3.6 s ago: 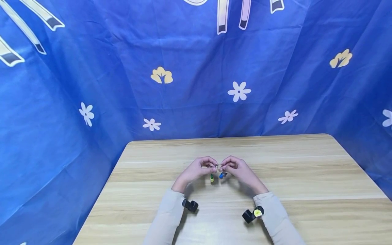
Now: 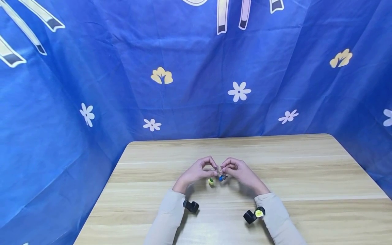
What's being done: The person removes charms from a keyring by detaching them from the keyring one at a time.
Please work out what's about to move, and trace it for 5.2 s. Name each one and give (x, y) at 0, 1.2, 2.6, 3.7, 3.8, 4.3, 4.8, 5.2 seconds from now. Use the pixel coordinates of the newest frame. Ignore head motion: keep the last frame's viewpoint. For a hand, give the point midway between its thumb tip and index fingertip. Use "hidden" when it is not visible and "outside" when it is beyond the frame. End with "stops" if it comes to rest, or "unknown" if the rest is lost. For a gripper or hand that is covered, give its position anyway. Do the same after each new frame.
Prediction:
blue charm keychain: (222, 178) (223, 176) (223, 177) (240, 171) (240, 170) (246, 174) (246, 173) (243, 170)
yellow-green charm keychain: (211, 182) (212, 179) (213, 180) (214, 175) stops
right hand: (212, 169) (214, 168) (214, 169) (230, 161) (232, 162) (237, 165) (234, 161) (233, 159)

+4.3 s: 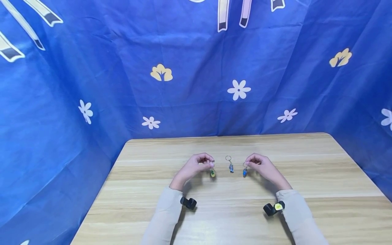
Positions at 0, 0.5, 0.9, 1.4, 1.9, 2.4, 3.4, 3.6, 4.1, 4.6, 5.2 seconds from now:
yellow-green charm keychain: (213, 174) (210, 173) (210, 173) (212, 174) (211, 173) (213, 175) (213, 178) (217, 179) (220, 180) stops
right hand: (236, 163) (233, 159) (232, 157) (233, 156) (238, 147) (221, 156) (202, 172) (202, 172) (206, 170) stops

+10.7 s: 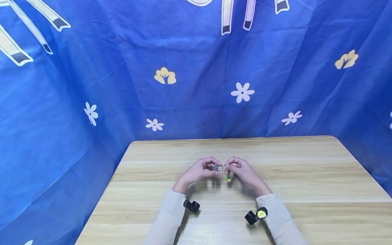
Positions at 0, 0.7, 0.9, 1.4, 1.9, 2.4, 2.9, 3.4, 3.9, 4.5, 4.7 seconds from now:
yellow-green charm keychain: (229, 178) (227, 179) (227, 179) (226, 179) (226, 179) (226, 179) (226, 179) (225, 177) (234, 175) (253, 176) (254, 173)
right hand: (215, 167) (214, 168) (214, 168) (213, 169) (213, 170) (212, 171) (212, 170) (213, 169) (225, 167) (244, 165) (247, 165)

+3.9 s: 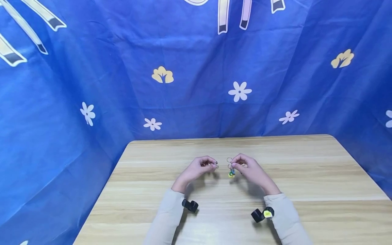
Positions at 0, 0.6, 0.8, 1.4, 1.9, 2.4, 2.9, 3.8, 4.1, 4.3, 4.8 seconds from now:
yellow-green charm keychain: (232, 174) (250, 174) (251, 172) (253, 170) stops
left hand: (206, 167) (203, 165) (203, 165) (202, 165) (203, 165) (203, 164) (202, 164) (198, 161) (196, 162) (196, 162) (192, 158)
right hand: (222, 165) (241, 164) (244, 163) (245, 160) (244, 159) (244, 159) (247, 158) (243, 157) (242, 157) (242, 158) (246, 156)

